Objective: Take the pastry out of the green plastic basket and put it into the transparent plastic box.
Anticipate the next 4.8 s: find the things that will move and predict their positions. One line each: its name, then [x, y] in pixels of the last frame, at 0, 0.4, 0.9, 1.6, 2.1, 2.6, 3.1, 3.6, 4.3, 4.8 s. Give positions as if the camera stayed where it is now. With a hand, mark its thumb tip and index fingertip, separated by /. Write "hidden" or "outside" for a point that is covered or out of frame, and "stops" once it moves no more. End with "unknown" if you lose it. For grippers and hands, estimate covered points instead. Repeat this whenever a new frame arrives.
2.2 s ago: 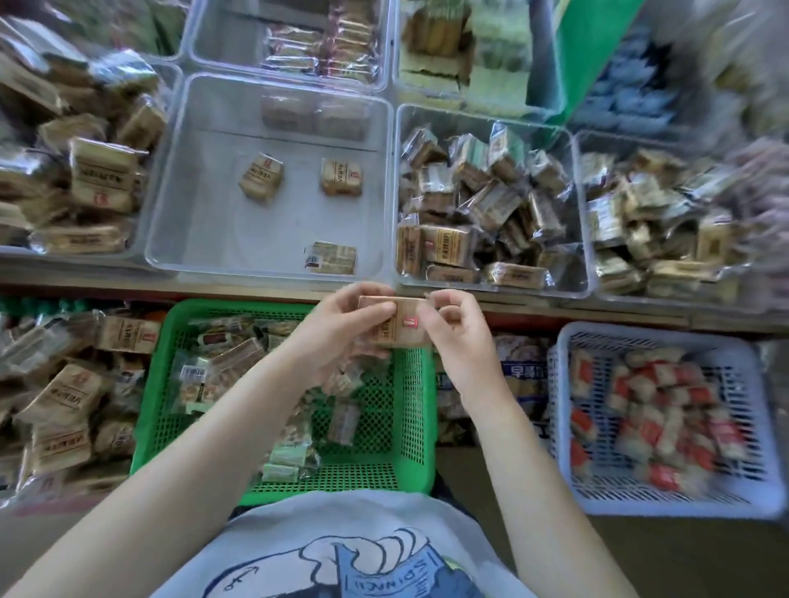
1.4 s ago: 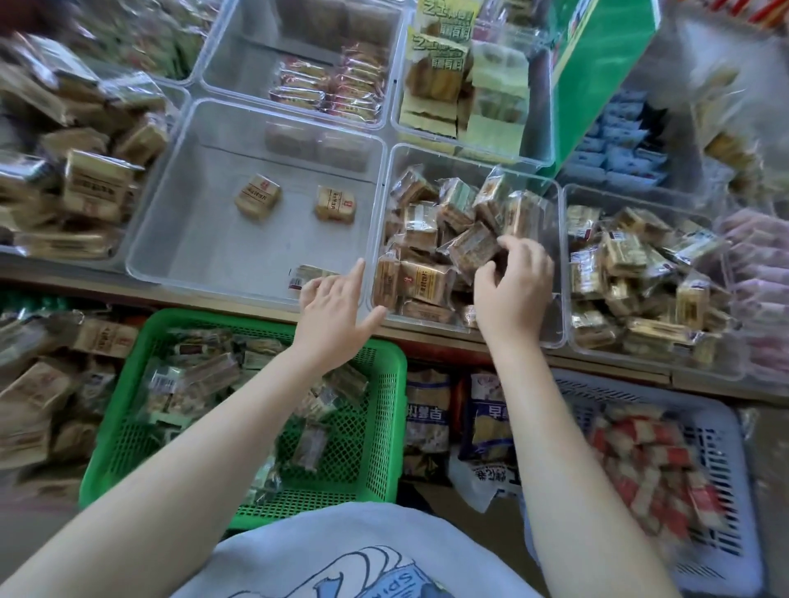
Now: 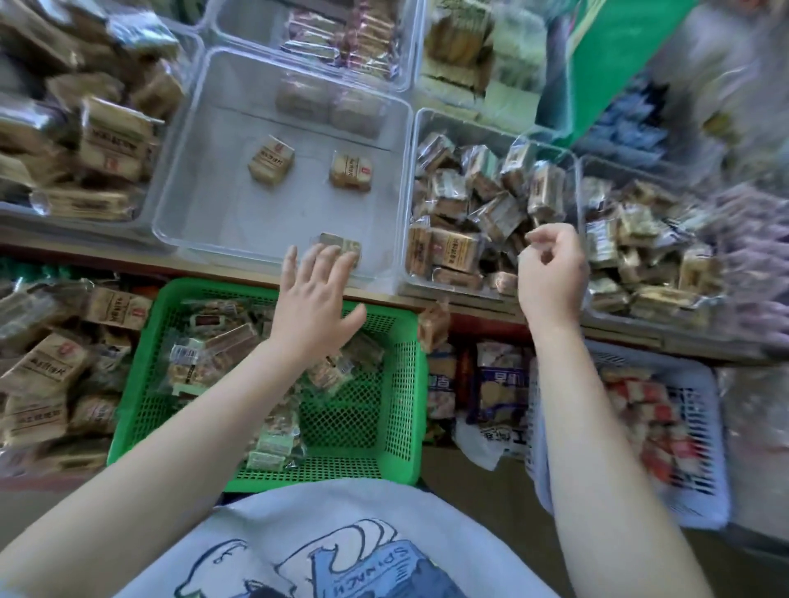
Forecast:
wrapped brown pastry: [433, 325] [445, 344] [455, 358] [496, 359] [526, 254] [515, 262] stops
wrapped brown pastry: [364, 351] [364, 351] [364, 351] [364, 351] [364, 351] [364, 351] [353, 352] [343, 353] [453, 249] [453, 249]
wrapped brown pastry: [231, 349] [231, 349] [231, 349] [231, 349] [231, 349] [231, 349] [231, 349] [231, 349] [239, 340] [289, 319]
left hand: [363, 303]/[350, 257] [376, 312]/[373, 281] [432, 349]/[409, 361] [457, 324]/[450, 331] [404, 301]/[388, 260] [301, 337]/[304, 334] [262, 382]/[274, 384] [337, 335]/[333, 316] [229, 364]/[225, 328] [284, 347]/[270, 300]
right hand: [537, 251]/[529, 239] [472, 353]/[464, 356] [443, 371]/[457, 349] [489, 366]/[494, 341] [520, 265]/[525, 238] [403, 329]/[393, 328] [346, 370]/[366, 353] [352, 338]/[335, 353] [437, 282]/[437, 276] [285, 305]/[291, 306]

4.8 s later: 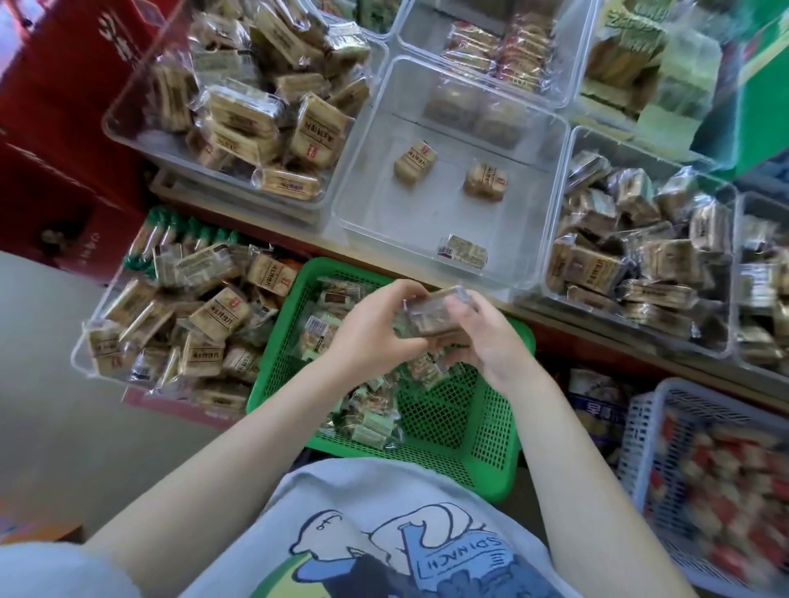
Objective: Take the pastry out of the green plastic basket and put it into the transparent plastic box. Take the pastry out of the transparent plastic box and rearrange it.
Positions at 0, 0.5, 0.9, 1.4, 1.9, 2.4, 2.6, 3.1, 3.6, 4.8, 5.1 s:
wrapped brown pastry: [438, 312] [617, 218] [611, 225] stops
wrapped tan pastry: hidden hidden hidden hidden hidden hidden [126, 291] [81, 252] [141, 258] hidden hidden
wrapped tan pastry: hidden hidden [222, 314] [222, 314] [222, 314] [223, 305] [199, 302] [166, 279] [205, 264] [380, 228] [380, 228]
left hand: [431, 336]/[424, 291] [377, 346]/[370, 317] [324, 349]/[321, 342] [333, 378]/[332, 373] [244, 360]/[252, 354] [115, 308]/[136, 276] [125, 307]/[139, 277] [49, 265]/[81, 235] [108, 275]/[135, 242] [260, 245]/[264, 169] [247, 230]/[254, 152]
right hand: [441, 299]/[439, 300] [560, 258]/[592, 221] [462, 321]/[451, 323] [447, 406]/[439, 413] [361, 402]/[358, 415] [180, 328]/[201, 296] [172, 304]/[171, 296] [138, 298]/[142, 282] [172, 282]/[215, 267] [400, 183]/[399, 173] [289, 126]/[331, 102]

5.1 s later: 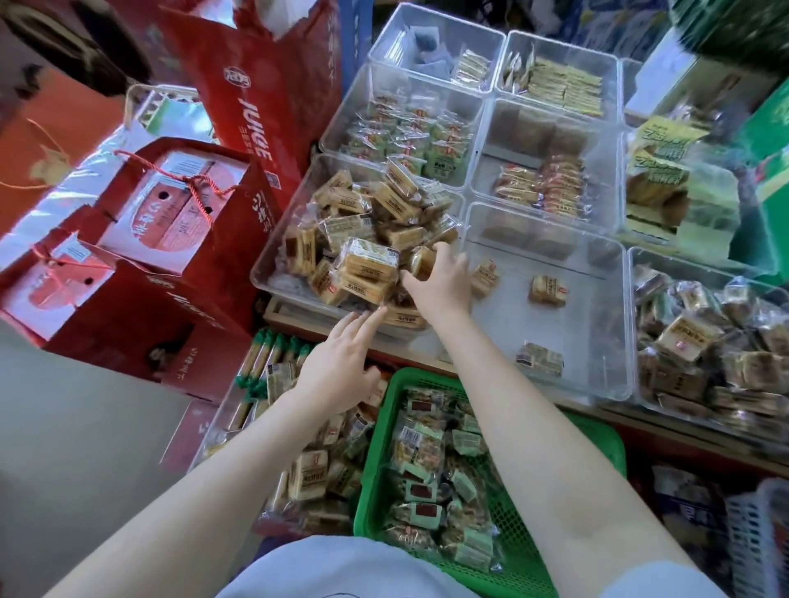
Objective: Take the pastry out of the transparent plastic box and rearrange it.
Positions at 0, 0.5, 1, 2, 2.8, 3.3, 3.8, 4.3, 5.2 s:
wrapped tan pastry: [422, 261] [482, 306] hidden hidden hidden hidden hidden hidden hidden
wrapped tan pastry: [403, 317] [403, 317] [400, 312] [444, 298] hidden hidden hidden hidden hidden
wrapped tan pastry: [370, 259] [370, 259] [370, 259] [370, 259] [373, 264] [472, 308] [473, 312] hidden hidden
wrapped tan pastry: [362, 286] [362, 286] [362, 286] [362, 286] [362, 286] [362, 286] [358, 281] [474, 284] hidden
left hand: [374, 359]/[383, 296] [373, 355]/[385, 290] [364, 345]/[361, 277] [376, 349]/[365, 294] [364, 345]/[340, 301] [367, 347]/[339, 301] [365, 346]/[340, 299] [373, 290]/[350, 244] [367, 287]/[353, 242]
right hand: [404, 270]/[434, 248] [470, 316]/[492, 309] [397, 314]/[409, 293] [439, 309]/[437, 298] [376, 285]/[381, 245] [460, 321]/[478, 326] [353, 300]/[363, 268] [465, 297]/[484, 292] [403, 190]/[413, 179]

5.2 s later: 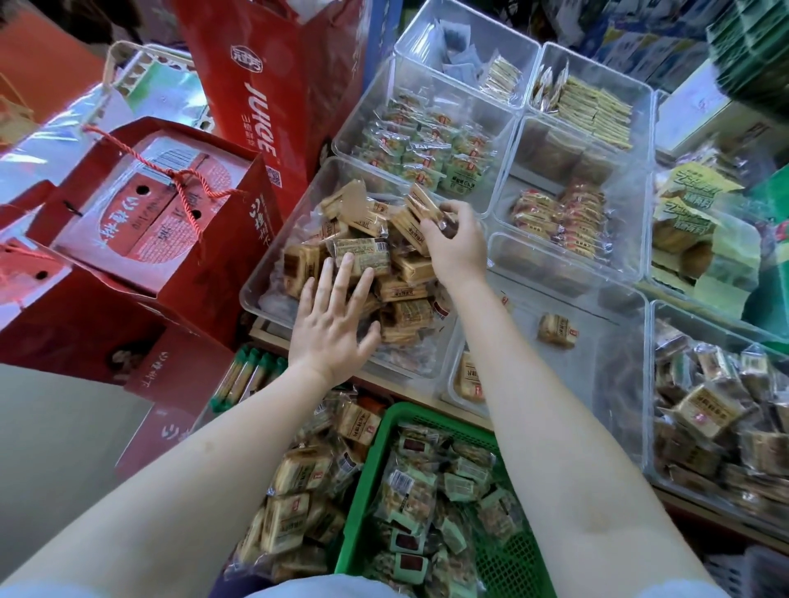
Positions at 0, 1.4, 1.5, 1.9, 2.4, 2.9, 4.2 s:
wrapped tan pastry: [408, 228] [522, 253] [514, 288] [504, 291] [493, 294] stops
wrapped tan pastry: [417, 269] [417, 269] [417, 269] [417, 269] [525, 285] [521, 358] [521, 358]
left hand: [374, 321]/[362, 268] [371, 320]/[362, 270] [370, 321]/[362, 270] [370, 320]/[362, 270] [369, 322]/[362, 270] [368, 322]/[361, 271] [394, 412]/[385, 352]
right hand: [427, 217]/[439, 205] [524, 261]/[539, 260] [513, 296]/[523, 301] [444, 255]/[450, 249] [526, 295]/[540, 293] [394, 287]/[406, 259] [454, 306]/[454, 299]

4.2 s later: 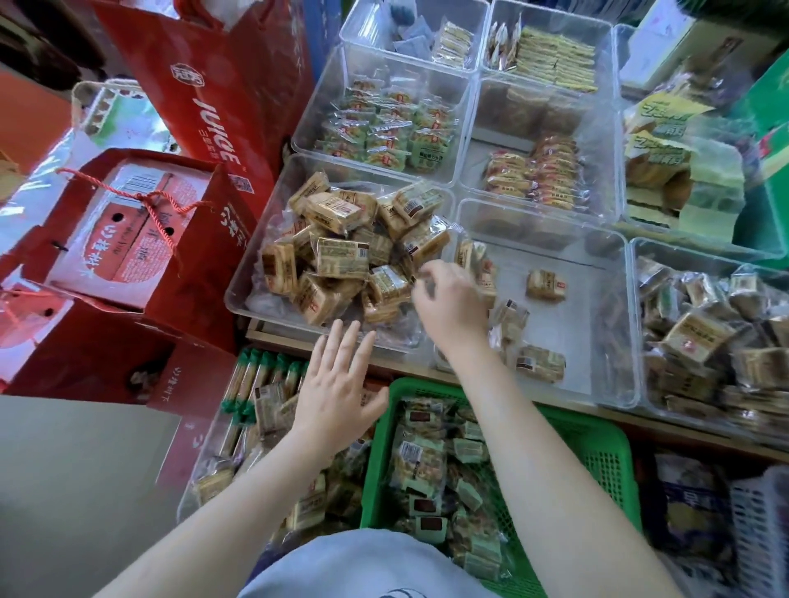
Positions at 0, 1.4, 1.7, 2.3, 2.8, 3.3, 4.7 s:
wrapped tan pastry: [388, 286] [392, 299] [521, 323] [562, 324] hidden hidden hidden
wrapped tan pastry: [341, 259] [341, 259] [341, 264] [416, 296] [518, 290] hidden hidden
left hand: [385, 385]/[369, 331] [326, 341]/[333, 334] [344, 293]/[331, 255] [432, 281]/[429, 289] [325, 302]/[318, 278] [332, 298]/[331, 283] [305, 276]/[289, 232]
right hand: [425, 276]/[425, 269] [385, 304]/[405, 296] [514, 338]/[533, 336] [436, 330]/[454, 280] [504, 301]/[528, 288] [488, 306]/[486, 297] [414, 276]/[402, 272]

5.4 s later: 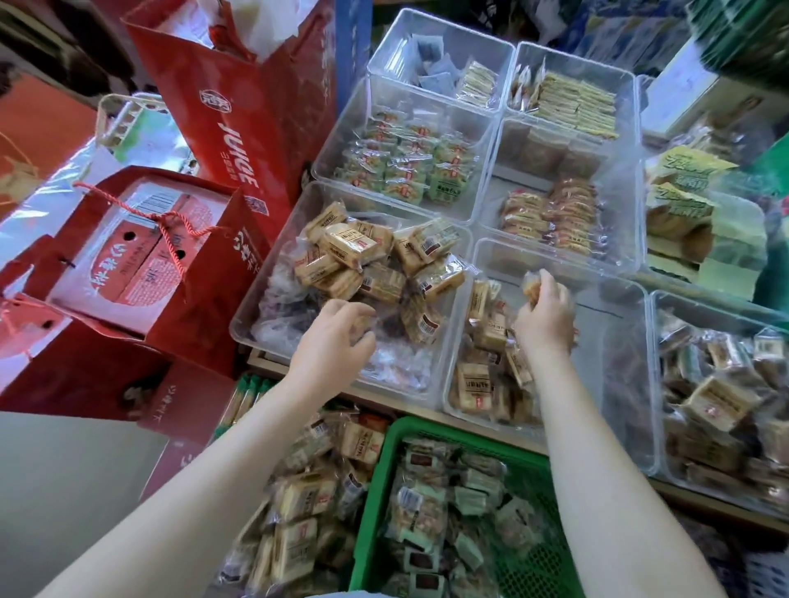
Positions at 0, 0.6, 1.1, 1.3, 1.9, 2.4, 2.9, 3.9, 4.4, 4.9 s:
wrapped tan pastry: [350, 244] [354, 237] [497, 328] [568, 329] [565, 338] [565, 338] [565, 338] hidden hidden hidden
wrapped tan pastry: [341, 284] [341, 284] [341, 284] [341, 284] [342, 287] [458, 357] [577, 385] [580, 387] stops
wrapped tan pastry: [359, 323] [352, 318] [352, 318] [352, 318] [352, 318] [352, 318] [352, 318] [512, 348] hidden hidden
wrapped tan pastry: [383, 282] [383, 282] [383, 282] [383, 282] [383, 282] [383, 282] [383, 282] [383, 282] [382, 288] [405, 300]
left hand: [371, 330]/[375, 309] [358, 262]/[365, 234] [413, 325]/[411, 316] [405, 356]/[405, 345] [361, 311]/[357, 292] [437, 341]/[446, 317] [410, 370]/[413, 360] [418, 344]/[420, 334] [375, 308]/[377, 285] [412, 294]/[392, 269]
right hand: [531, 307]/[541, 277] [473, 303]/[468, 289] [491, 326]/[500, 309] [562, 340]/[570, 317] [477, 336]/[473, 322] [454, 350]/[450, 335] [551, 394]/[569, 379] [525, 350]/[533, 335] [519, 331]/[520, 324] [494, 339]/[481, 331]

